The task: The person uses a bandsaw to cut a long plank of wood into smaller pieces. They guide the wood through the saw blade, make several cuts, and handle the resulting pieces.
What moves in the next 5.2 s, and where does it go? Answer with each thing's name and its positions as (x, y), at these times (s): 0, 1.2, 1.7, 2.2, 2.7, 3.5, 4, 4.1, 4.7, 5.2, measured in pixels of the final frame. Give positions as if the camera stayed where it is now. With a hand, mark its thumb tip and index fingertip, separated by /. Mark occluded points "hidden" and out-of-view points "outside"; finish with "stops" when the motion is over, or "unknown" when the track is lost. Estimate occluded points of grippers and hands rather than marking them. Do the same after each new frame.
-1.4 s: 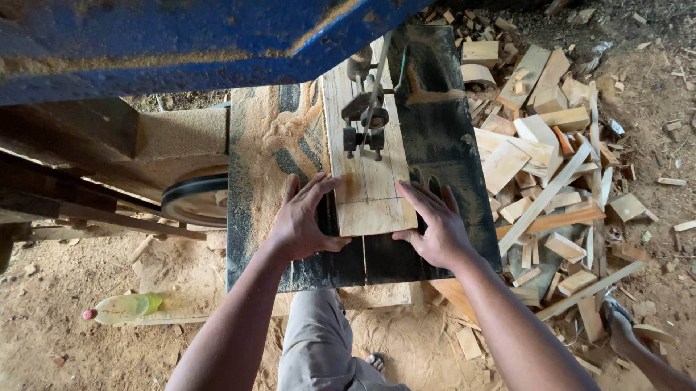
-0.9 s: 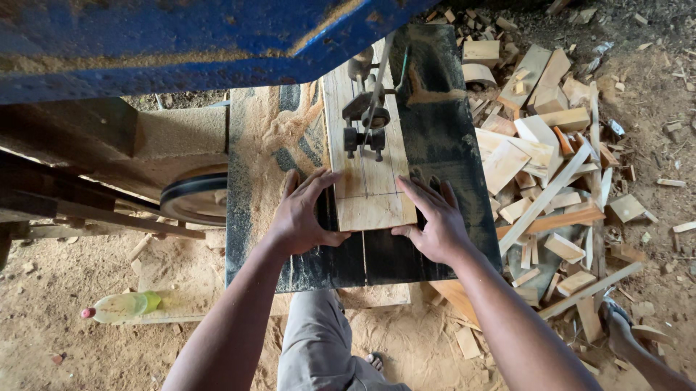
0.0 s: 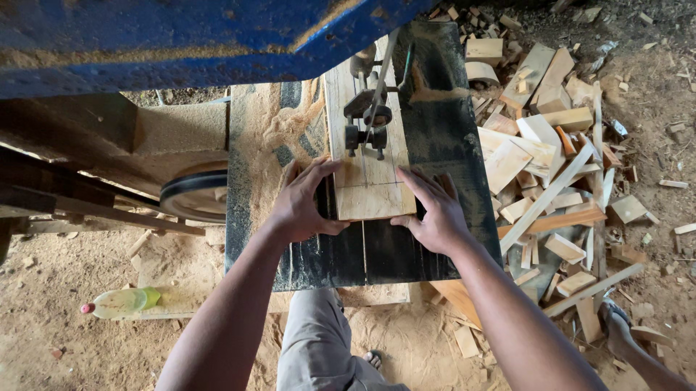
left hand: (343, 229)/(337, 160) (339, 219)/(339, 151) (340, 215)/(337, 146) (341, 211)/(335, 142) (341, 205)/(337, 136) (339, 196)/(335, 131) (341, 193)/(342, 128) (341, 192)/(343, 128) (340, 184)/(341, 122) (343, 183)/(345, 127)
right hand: (391, 221)/(401, 168) (389, 212)/(399, 157) (390, 207)/(399, 153) (389, 201)/(399, 147) (389, 196)/(398, 142) (387, 190)/(394, 135) (387, 187)/(394, 131) (386, 186)/(394, 131) (385, 179)/(395, 125) (386, 177)/(396, 126)

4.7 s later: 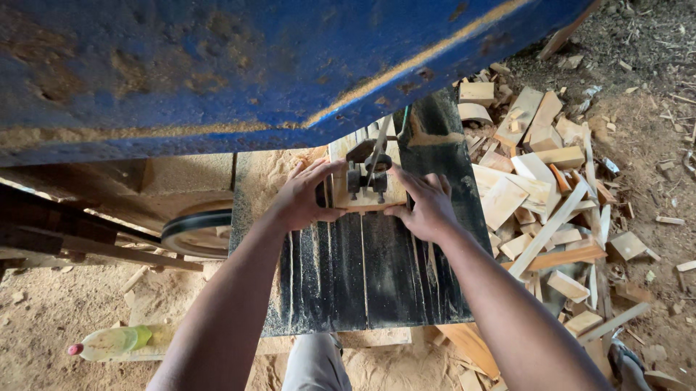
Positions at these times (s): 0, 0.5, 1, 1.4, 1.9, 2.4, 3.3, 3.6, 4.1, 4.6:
long pale wooden plank: (367, 166) (368, 165) (367, 164) (368, 164) (368, 164) (370, 164) (430, 138) (428, 142) (426, 163) (433, 231)
wooden strip with bark edge: hidden hidden hidden hidden hidden hidden (277, 160) (275, 166) (242, 181) (231, 271)
left hand: (341, 219)/(343, 160) (343, 218)/(346, 165) (345, 213)/(347, 164) (345, 212)/(348, 163) (343, 210)/(347, 162) (342, 208)/(350, 167) (299, 179)/(287, 152) (301, 179)/(287, 159) (251, 243)/(239, 226) outside
right hand: (385, 214)/(394, 163) (385, 212)/(395, 163) (386, 209)/(395, 164) (386, 206)/(395, 163) (385, 205)/(396, 160) (387, 202)/(395, 158) (425, 173)/(443, 133) (417, 176)/(448, 141) (456, 274)/(477, 240) outside/(487, 372)

